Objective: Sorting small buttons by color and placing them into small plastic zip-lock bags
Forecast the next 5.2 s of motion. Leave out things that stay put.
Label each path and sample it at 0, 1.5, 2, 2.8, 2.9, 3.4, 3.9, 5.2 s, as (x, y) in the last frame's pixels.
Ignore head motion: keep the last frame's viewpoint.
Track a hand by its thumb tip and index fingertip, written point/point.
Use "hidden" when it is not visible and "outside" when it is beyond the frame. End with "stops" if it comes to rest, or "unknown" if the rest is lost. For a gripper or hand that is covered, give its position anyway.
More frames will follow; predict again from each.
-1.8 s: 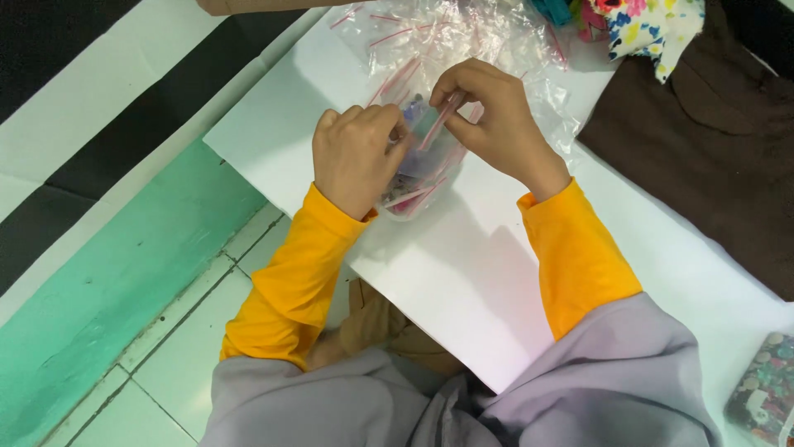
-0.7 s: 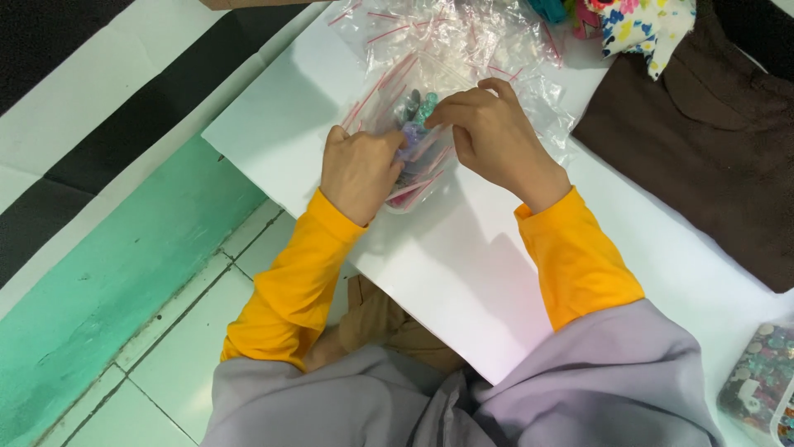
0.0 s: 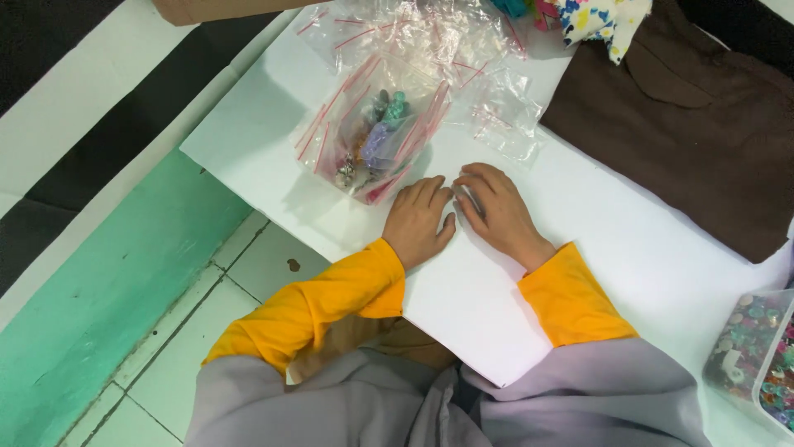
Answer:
left hand: (451, 213)/(448, 191) outside (777, 332)/outside outside outside (769, 345)/outside outside (771, 333)/(789, 339)
right hand: (459, 195)/(458, 182) outside (760, 380)/outside outside outside outside outside (790, 385)/outside

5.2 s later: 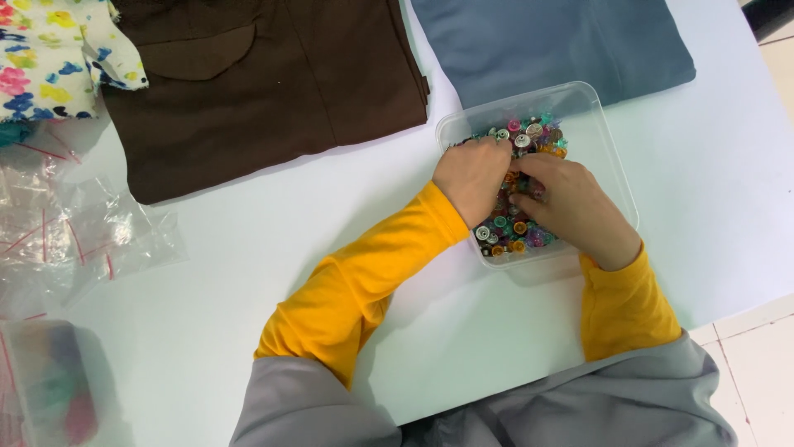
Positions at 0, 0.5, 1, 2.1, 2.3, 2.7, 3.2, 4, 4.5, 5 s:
orange button: hidden hidden hidden (382, 206) (362, 217) (360, 214) (355, 207) (344, 208) stops
orange button: hidden (521, 151) (522, 148) hidden hidden (371, 209) stops
orange button: hidden hidden hidden hidden hidden hidden hidden hidden (501, 171) (518, 142)
left hand: (483, 165)/(492, 162) (500, 182)/(505, 151) (515, 167)/(522, 156) (374, 220)/(379, 212) (353, 230)/(354, 221) (347, 231)/(343, 220) (346, 227)/(340, 216) (482, 198)/(481, 170) (471, 150)/(472, 162) (481, 148)/(484, 151)
right hand: (520, 201)/(512, 175) (527, 160)/(521, 148) (516, 154)/(525, 137) (400, 290)/(396, 290) (364, 282)/(357, 278) (359, 218)/(353, 209) (359, 218)/(353, 206) (497, 170)/(494, 165) (501, 180)/(502, 178) (515, 144)/(507, 138)

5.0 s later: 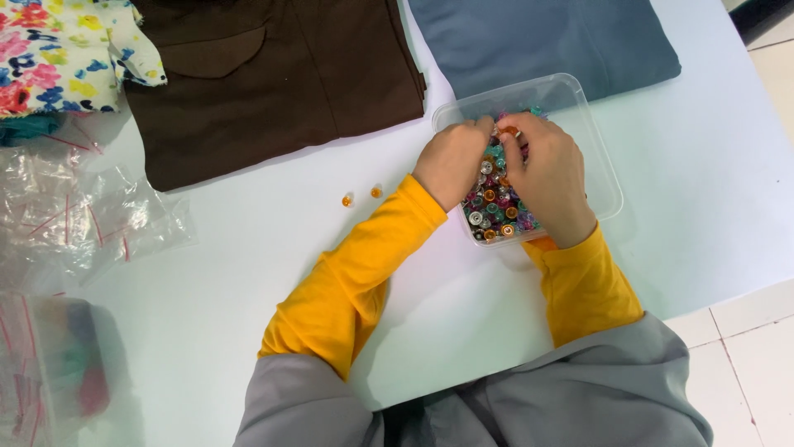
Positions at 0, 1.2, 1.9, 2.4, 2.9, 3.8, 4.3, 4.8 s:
orange button: (347, 201) (347, 201) (347, 201) (347, 201) (328, 210) (309, 209) stops
orange button: (376, 192) (376, 192) (376, 192) hidden hidden (350, 200) stops
orange button: hidden (467, 129) (292, 209) (275, 222) stops
left hand: (477, 139)/(480, 142) (471, 136)/(476, 118) (289, 216)/(284, 205) (272, 229)/(271, 218) (271, 231)/(272, 217) (275, 228)/(273, 214) stops
right hand: (507, 132)/(500, 127) (507, 118)/(501, 106) (331, 261)/(331, 256) (285, 221)/(300, 210) (292, 220)/(302, 210) (329, 207)/(323, 199) (335, 207)/(325, 198) (334, 216)/(327, 202)

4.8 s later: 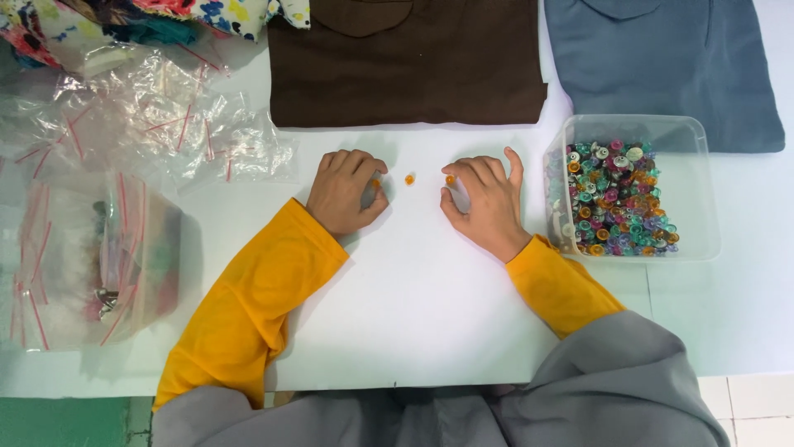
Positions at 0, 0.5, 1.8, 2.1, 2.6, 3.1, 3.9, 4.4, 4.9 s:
orange button: hidden hidden hidden hidden (618, 183) (622, 178) (617, 180) (657, 168) (567, 179)
left hand: (381, 191)/(383, 172) (582, 235)/(607, 216) (608, 176)/(630, 145) (588, 193)/(595, 185) (581, 192)/(584, 189) (586, 189)/(594, 177) (597, 193)/(592, 195) (641, 182)/(645, 171) (458, 220)/(457, 214)
right hand: (445, 188)/(445, 173) (596, 205)/(608, 172) (670, 169)/(669, 145) (617, 203)/(618, 184) (630, 189)/(629, 175) (637, 181)/(634, 173) (633, 182)/(633, 173) (670, 172)/(673, 155) (494, 233)/(487, 226)

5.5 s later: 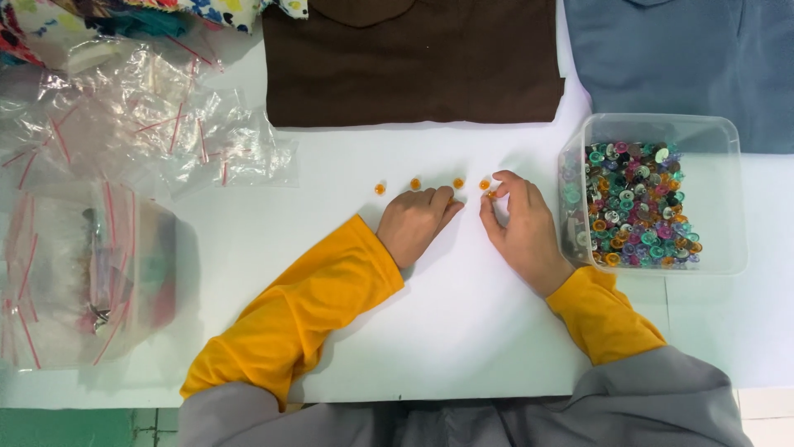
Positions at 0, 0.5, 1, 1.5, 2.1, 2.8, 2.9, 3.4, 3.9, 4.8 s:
orange button: hidden hidden hidden hidden hidden (632, 177) (635, 174) (650, 169) (639, 173) hidden
left hand: (457, 205)/(445, 196) (461, 194)/(450, 188) (462, 194)/(447, 185) (503, 226)/(505, 199) (587, 178)/(589, 190) (600, 177)/(614, 167) (609, 179)/(628, 159) (606, 195)/(621, 177) (581, 190)/(581, 195) (456, 205)/(466, 197)
right hand: (486, 198)/(496, 185) (480, 193)/(486, 178) (480, 196)/(492, 180) (521, 245)/(526, 227) (619, 197)/(624, 193) (656, 181)/(646, 170) (662, 179)/(651, 167) (674, 175)/(667, 160) (660, 177)/(653, 165) (505, 283)/(504, 281)

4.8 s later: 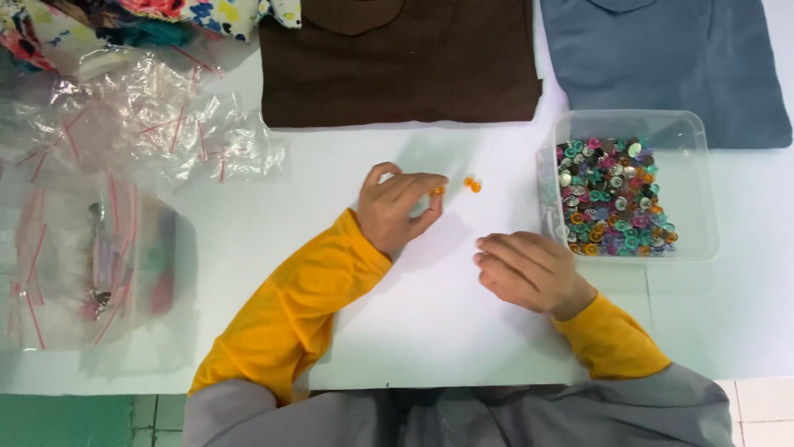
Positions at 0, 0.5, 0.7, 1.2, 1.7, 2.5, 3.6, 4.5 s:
orange button: (439, 190) (355, 198) (356, 199) (357, 196) stops
orange button: hidden hidden hidden (399, 189) (401, 189) hidden (413, 180) (413, 180)
left hand: (436, 194)/(445, 184) (360, 201)/(344, 198) (364, 200)/(345, 196) (375, 197)/(364, 174) (373, 189)/(363, 181) (439, 230)/(435, 201) (571, 193)/(577, 190) (614, 198)/(613, 172)
right hand: (481, 265)/(480, 262) (403, 203)/(403, 196) (397, 194)/(396, 187) (393, 191)/(395, 172) (391, 188)/(393, 178) (447, 195)/(453, 165) (611, 212)/(608, 188) (644, 184)/(639, 160)

